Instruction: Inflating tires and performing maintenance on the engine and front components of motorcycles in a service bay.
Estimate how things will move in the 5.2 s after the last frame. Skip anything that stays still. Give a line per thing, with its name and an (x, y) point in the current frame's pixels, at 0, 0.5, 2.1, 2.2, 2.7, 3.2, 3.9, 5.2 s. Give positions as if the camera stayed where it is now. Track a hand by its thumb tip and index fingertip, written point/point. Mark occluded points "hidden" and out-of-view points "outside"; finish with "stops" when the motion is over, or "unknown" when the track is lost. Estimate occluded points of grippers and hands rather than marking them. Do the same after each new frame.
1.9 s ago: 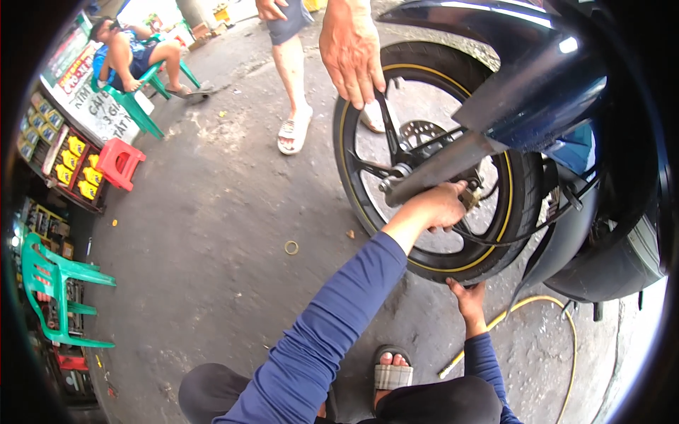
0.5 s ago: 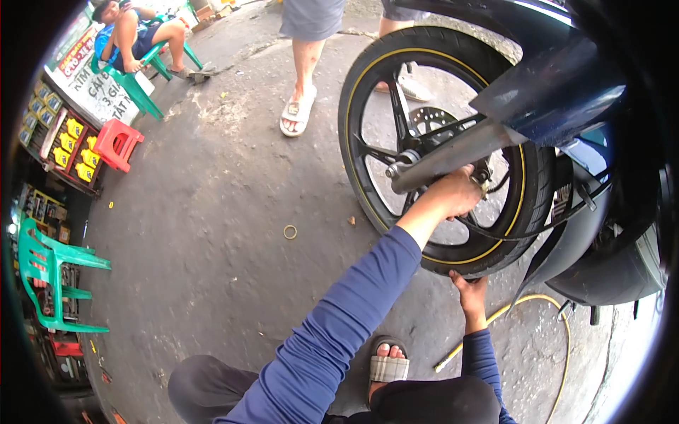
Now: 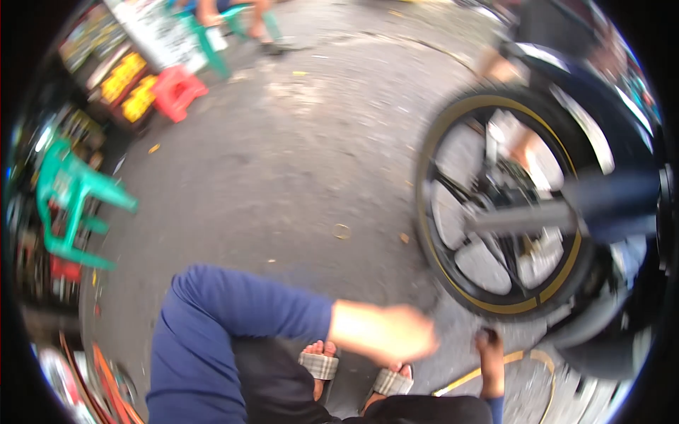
left hand: (422, 352)/(420, 344) (309, 327)/(304, 302) (100, 388)/(110, 394) (100, 385)/(109, 393) (48, 322)/(51, 323) (65, 340)/(69, 345) (73, 347)/(75, 349) (68, 367)/(72, 366)
right hand: (478, 338)/(482, 332) (442, 341)/(446, 337) (56, 262)/(58, 260) (51, 263)/(53, 262) (50, 247)/(50, 250) (42, 247)/(42, 241) (67, 354)/(70, 350) (70, 376)/(73, 375)

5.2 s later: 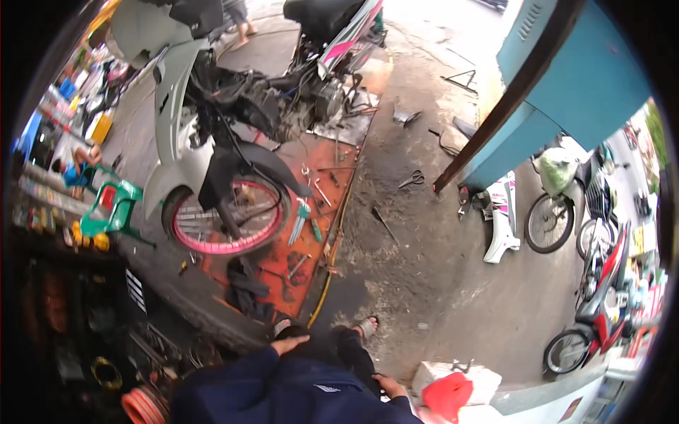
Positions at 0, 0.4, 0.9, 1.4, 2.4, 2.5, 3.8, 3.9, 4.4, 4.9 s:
L-shaped metal socket wrench: (298, 265) (298, 265) (298, 265) (298, 265) (298, 265) (298, 265) (246, 139) (246, 138) (257, 141) (246, 160)
left hand: (296, 331)/(293, 322) (356, 320)/(356, 316) (390, 353)/(383, 356) (506, 386)/(493, 386) (392, 310)/(383, 318) (392, 312)/(383, 318) (228, 152)/(219, 131) (228, 152)/(221, 132) (222, 158)/(218, 134) (256, 172)/(263, 169)
right hand: (366, 376)/(365, 375) (425, 350)/(422, 352) (468, 273)/(466, 277) (463, 231)/(463, 235) (318, 262)/(312, 256) (315, 262)/(308, 257) (267, 138)/(262, 131) (267, 136)/(261, 129) (276, 138)/(276, 146) (253, 142)/(242, 141)

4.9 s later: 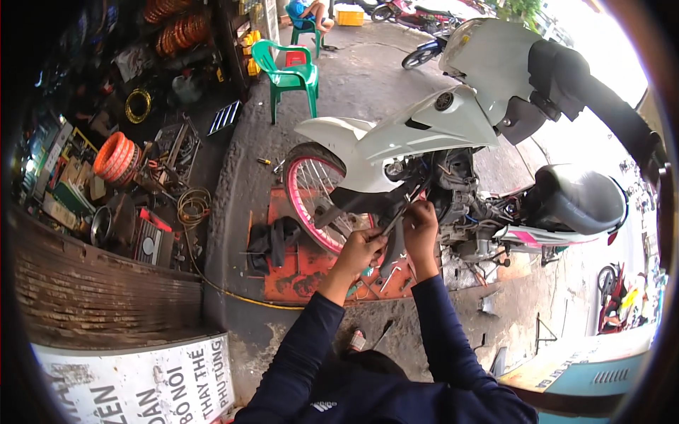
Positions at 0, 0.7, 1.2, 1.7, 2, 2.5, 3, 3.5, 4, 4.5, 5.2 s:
L-shaped metal socket wrench: (394, 220) (387, 216) (382, 216) (382, 212) (382, 228) (380, 309) (340, 411) (337, 396) outside outside (224, 349)
pink-rimmed motorcycle front wheel with white fender: (334, 204) (334, 204) (334, 204) (334, 204) (334, 204) (334, 204) (330, 205) (311, 239) (321, 242) stops
left hand: (387, 234)/(391, 237) (377, 234)/(376, 228) (378, 232)/(374, 222) (373, 223)/(374, 213) (370, 246)/(372, 242) (305, 198)/(305, 196) (305, 161)/(305, 143) (270, 238)/(271, 218) (198, 370)/(206, 365) (186, 373)/(185, 369) (185, 312)/(186, 314)
right hand: (412, 214)/(409, 204) (403, 194)/(407, 191) (402, 188)/(401, 191) (403, 186)/(402, 190) (400, 205)/(400, 209) (380, 313)/(380, 320) (338, 411)/(334, 415) (339, 396)/(334, 397) outside outside (230, 360)/(240, 364)

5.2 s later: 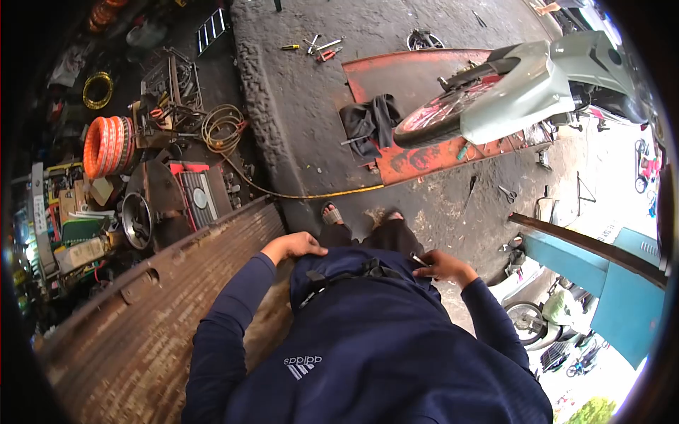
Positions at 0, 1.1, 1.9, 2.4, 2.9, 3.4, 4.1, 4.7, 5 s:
L-shaped metal socket wrench: (422, 263) (297, 73) (377, 26) (355, 47) (326, 25) hidden hidden (518, 59) (521, 60)
left hand: (326, 248)/(322, 249) (241, 71)/(249, 70) outside/(384, 2) (421, 38)/(423, 40) (432, 85)/(433, 87) (423, 34)/(420, 38) (538, 72)/(540, 77) (532, 66)/(533, 69) (537, 68)/(540, 70)
right hand: (415, 272)/(419, 270) (284, 79)/(291, 84) (374, 28)/(370, 33) (357, 40)/(349, 49) (328, 20)/(319, 27) (466, 35)/(468, 41) (518, 62)/(550, 71) (515, 66)/(545, 80) (514, 65)/(545, 77)

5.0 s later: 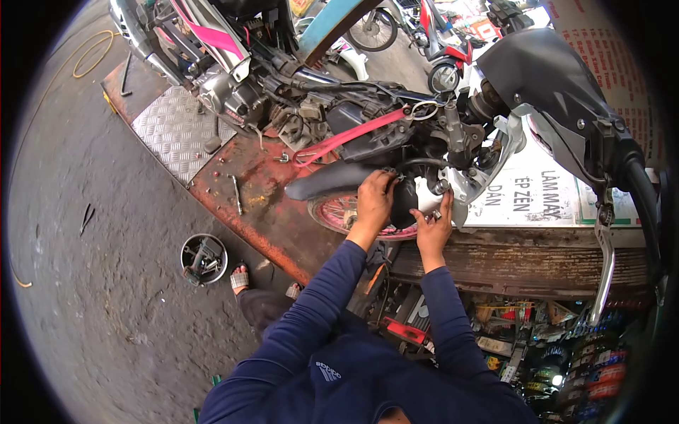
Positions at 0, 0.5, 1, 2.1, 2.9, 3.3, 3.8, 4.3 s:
L-shaped metal socket wrench: (435, 215) (438, 216) (440, 217) (440, 216) (438, 214) (423, 209) (403, 187) (405, 184)
left hand: (395, 179)/(394, 174) (397, 182)/(397, 176) (400, 184)/(398, 178) (413, 192)/(410, 178) (411, 190)/(418, 182) (409, 192)/(413, 181) (399, 193)/(394, 174) (402, 188)/(401, 171)
right hand: (415, 211)/(447, 190) (414, 211)/(447, 190) (415, 211)/(449, 191) (414, 211)/(446, 190) (413, 209)/(447, 189) (425, 195)/(426, 189) (413, 191)/(416, 185) (416, 188)/(419, 186)

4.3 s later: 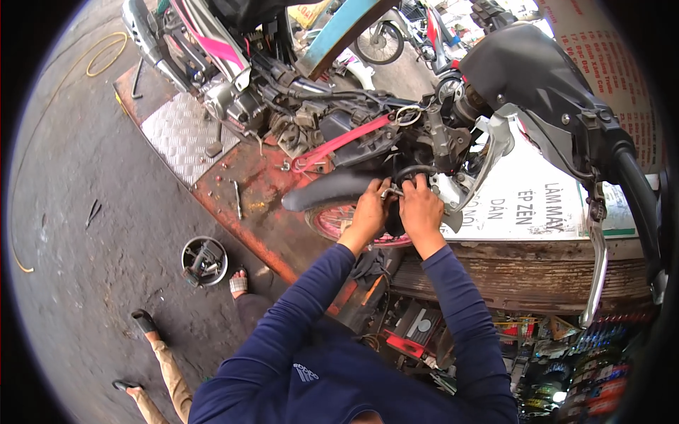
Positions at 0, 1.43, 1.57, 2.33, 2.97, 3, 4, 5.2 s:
L-shaped metal socket wrench: (395, 192) (390, 197) (390, 196) (403, 215) (369, 200) (369, 200) (376, 194) (378, 200)
left hand: (392, 197)/(392, 180) (392, 199)/(388, 184) (392, 196)/(388, 181) (373, 199)/(371, 184) (348, 199)/(347, 203) (348, 197)/(347, 201) (356, 197)/(357, 191) (356, 201)/(361, 201)
right hand: (405, 196)/(408, 194) (404, 197)/(407, 196) (405, 194)/(405, 194) (403, 226)/(405, 221) (386, 206)/(378, 210) (384, 204)/(374, 208) (393, 191)/(383, 187) (386, 202)/(380, 192)

